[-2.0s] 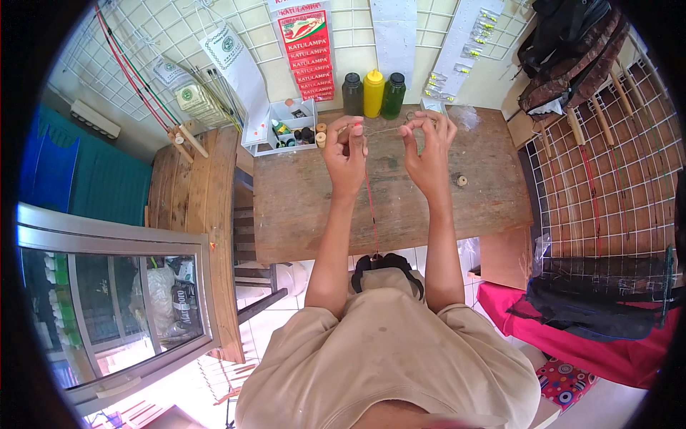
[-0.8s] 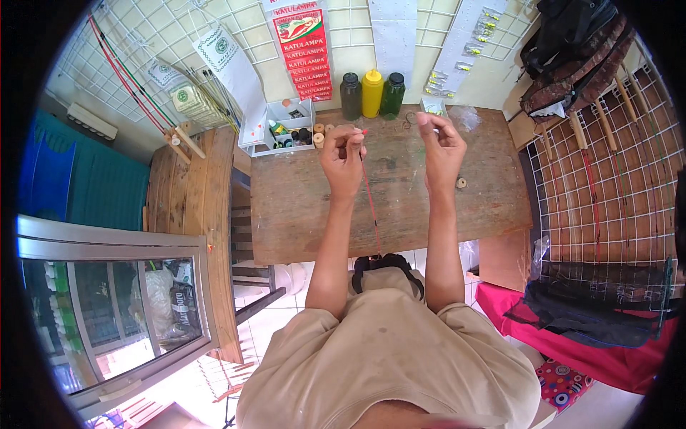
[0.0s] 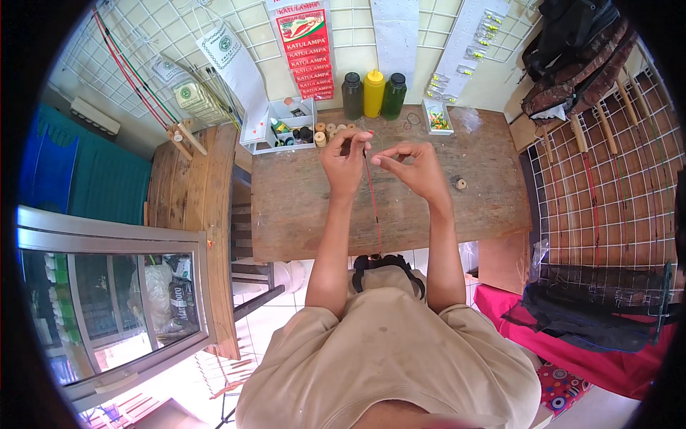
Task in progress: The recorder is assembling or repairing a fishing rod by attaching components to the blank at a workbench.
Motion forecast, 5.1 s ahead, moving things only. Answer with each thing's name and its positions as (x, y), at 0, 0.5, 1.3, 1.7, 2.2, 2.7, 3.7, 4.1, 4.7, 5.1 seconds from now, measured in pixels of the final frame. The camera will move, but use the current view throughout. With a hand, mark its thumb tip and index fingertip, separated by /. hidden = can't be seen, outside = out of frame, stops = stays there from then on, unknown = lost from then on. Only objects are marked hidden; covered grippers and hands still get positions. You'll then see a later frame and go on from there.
left hand: (362, 133)/(365, 137) (370, 143)/(368, 133) (371, 153)/(359, 125) (372, 154)/(362, 129) (372, 153)/(367, 133) (372, 153)/(368, 133) (371, 153)/(364, 135) (367, 152)/(360, 136) (373, 151)/(364, 137) (374, 149)/(364, 134)
right hand: (376, 162)/(377, 156) (375, 163)/(375, 159) (398, 147)/(395, 137) (403, 141)/(402, 130) (395, 151)/(393, 147) (395, 136)/(385, 127) (383, 141)/(374, 135) stops

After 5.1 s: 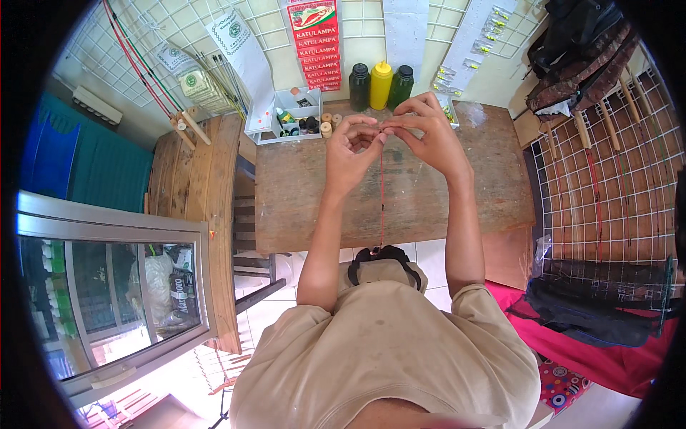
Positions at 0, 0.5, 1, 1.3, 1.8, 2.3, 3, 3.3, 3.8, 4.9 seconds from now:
thin red fishing rod: (383, 193) (382, 190) (382, 190) (378, 190) (376, 191) (370, 191) (366, 189) (362, 189) stops
left hand: (384, 137)/(374, 122) (380, 134)/(369, 117) (380, 135)/(367, 117) (374, 132)/(360, 119) (366, 133)/(357, 120) (361, 131)/(345, 115) (355, 128)/(338, 114) (351, 128)/(332, 114) (353, 136)/(337, 118) (354, 140)/(355, 136)
right hand: (395, 134)/(388, 123) (395, 138)/(391, 126) (395, 135)/(397, 128) (402, 141)/(405, 138) (410, 148)/(415, 146) (389, 151)/(389, 150) (384, 170)/(383, 169) (384, 168)/(381, 170) (391, 155)/(389, 154) (404, 172)/(403, 169)

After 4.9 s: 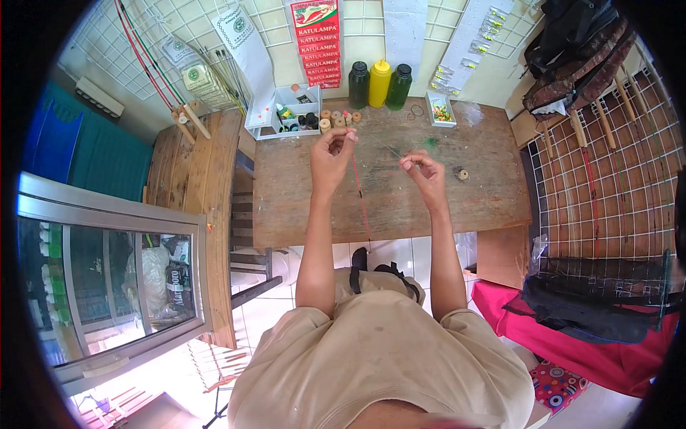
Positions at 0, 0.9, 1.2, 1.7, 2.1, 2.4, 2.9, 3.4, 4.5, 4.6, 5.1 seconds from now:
thin red fishing rod: (358, 183) (361, 182) (357, 182) (365, 184) (365, 183) (367, 180) (374, 161) (376, 153) (370, 142) stops
left hand: (353, 135)/(353, 131) (359, 142)/(358, 136) (358, 140)/(357, 140) (359, 144)/(357, 139) (365, 165)/(364, 159) (370, 165)/(369, 164) (375, 132)/(376, 130) (379, 96)/(379, 91) (370, 95)/(368, 90) (367, 97)/(365, 92) (372, 102)/(368, 96)
right hand: (401, 167)/(400, 164) (386, 175)/(382, 173) (386, 181)/(382, 179) (385, 169)/(382, 166) (385, 164)/(381, 161) (388, 165)/(387, 159) (394, 157)/(392, 152) (388, 139)/(388, 130) (368, 124)/(367, 121) (371, 123)/(371, 119) (388, 100)/(390, 94)

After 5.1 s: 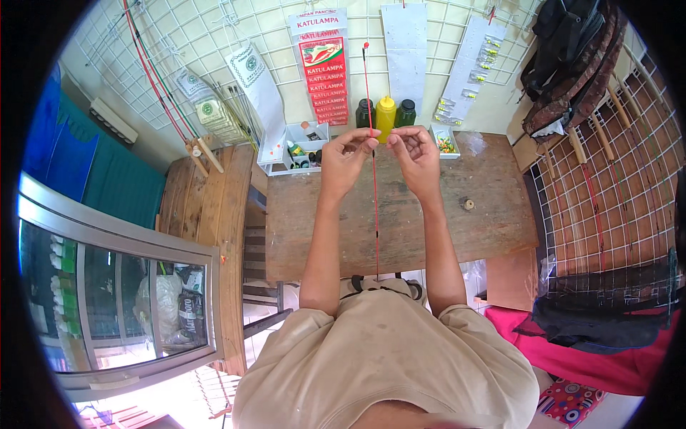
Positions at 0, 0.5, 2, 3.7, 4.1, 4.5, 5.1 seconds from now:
right hand: (393, 138)/(394, 132) (390, 141)/(392, 136) (391, 141)/(391, 135) (386, 145)/(388, 140) (383, 155)/(389, 141) (382, 156)/(390, 137) (378, 159)/(386, 135)

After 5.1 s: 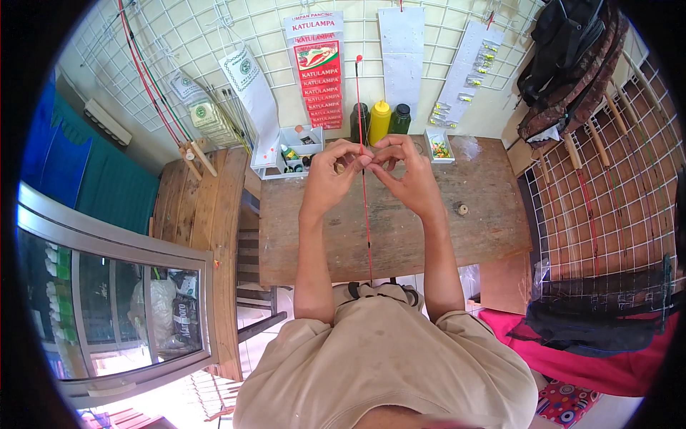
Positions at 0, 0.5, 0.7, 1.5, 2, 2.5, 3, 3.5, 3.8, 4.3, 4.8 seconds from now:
thin red fishing rod: (364, 184) (364, 186) (366, 187) (361, 187) (361, 186) (365, 186) (368, 185) (377, 191) stops
left hand: (369, 160)/(368, 154) (370, 161)/(366, 156) (369, 162)/(365, 159) (364, 161)/(361, 157) (365, 158)/(363, 155) (369, 158)/(367, 147) (367, 161)/(367, 150) (377, 171)/(376, 159) (379, 166)/(377, 153) stops
right hand: (373, 166)/(381, 142) (373, 169)/(382, 143) (376, 170)/(380, 150) (365, 177)/(364, 170) (383, 167)/(383, 165) (390, 161)/(390, 152) (384, 161)/(383, 152) (394, 154)/(392, 150) (401, 154)/(400, 150) (392, 161)/(392, 150) (390, 158)/(391, 152)

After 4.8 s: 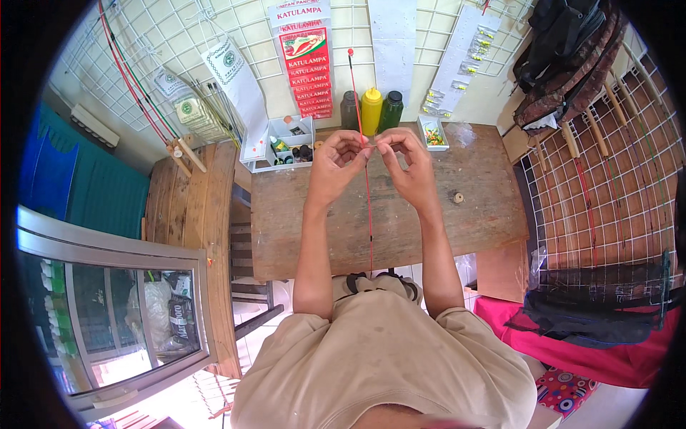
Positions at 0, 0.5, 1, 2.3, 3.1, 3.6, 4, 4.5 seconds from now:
right hand: (382, 147)/(383, 142) (389, 144)/(388, 142) (389, 147)/(388, 145) (390, 141)/(386, 140) (389, 147)/(386, 145) (386, 152)/(383, 143) (395, 157)/(384, 146) (388, 152)/(387, 143)

